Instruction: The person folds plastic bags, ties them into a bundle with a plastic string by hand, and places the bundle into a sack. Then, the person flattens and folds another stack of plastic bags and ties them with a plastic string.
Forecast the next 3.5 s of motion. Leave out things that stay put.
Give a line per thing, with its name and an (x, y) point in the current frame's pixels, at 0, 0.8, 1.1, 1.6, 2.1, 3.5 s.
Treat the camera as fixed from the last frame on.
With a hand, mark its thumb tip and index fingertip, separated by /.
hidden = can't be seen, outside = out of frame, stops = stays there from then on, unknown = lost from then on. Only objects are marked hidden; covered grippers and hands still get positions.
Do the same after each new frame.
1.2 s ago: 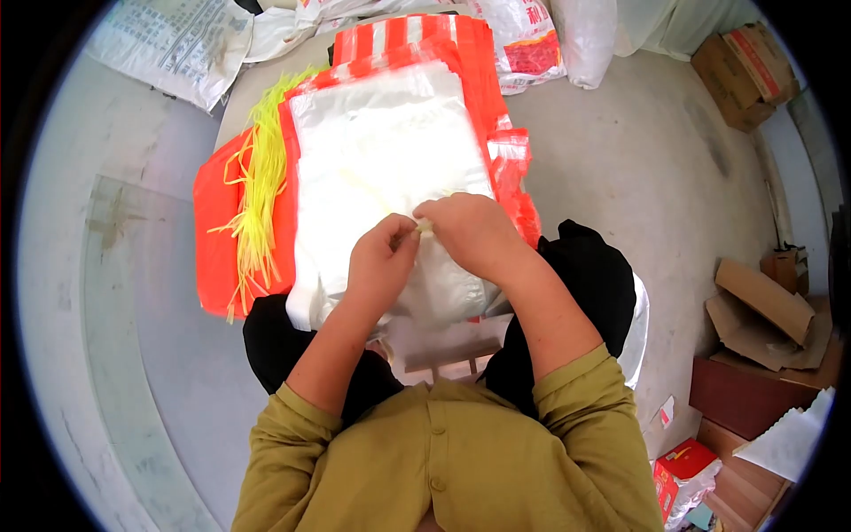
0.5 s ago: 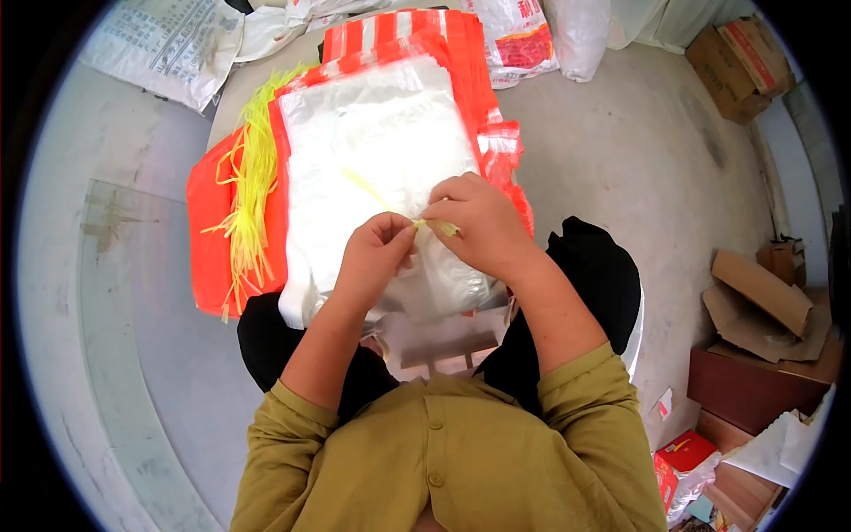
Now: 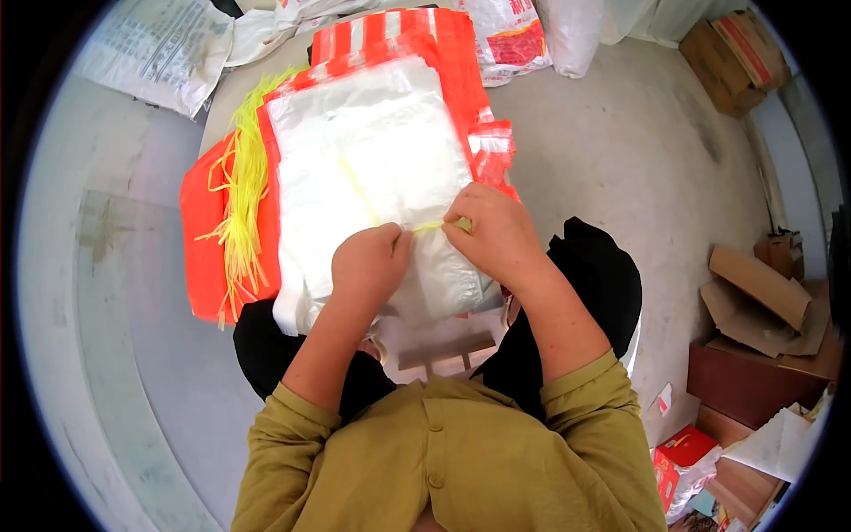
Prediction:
yellow plastic string: (423, 227) (408, 236) (409, 237) (416, 216) (421, 219) (427, 224)
left hand: (409, 234)/(393, 252) (395, 250)/(393, 243) (395, 250)/(407, 229) (411, 240)/(412, 215) (414, 231)/(409, 230) (393, 230)/(390, 227)
right hand: (451, 226)/(455, 224) (420, 224)/(422, 221) (414, 233)/(417, 227) (422, 224)/(427, 227) (428, 222)/(412, 206) (471, 225)/(457, 203)

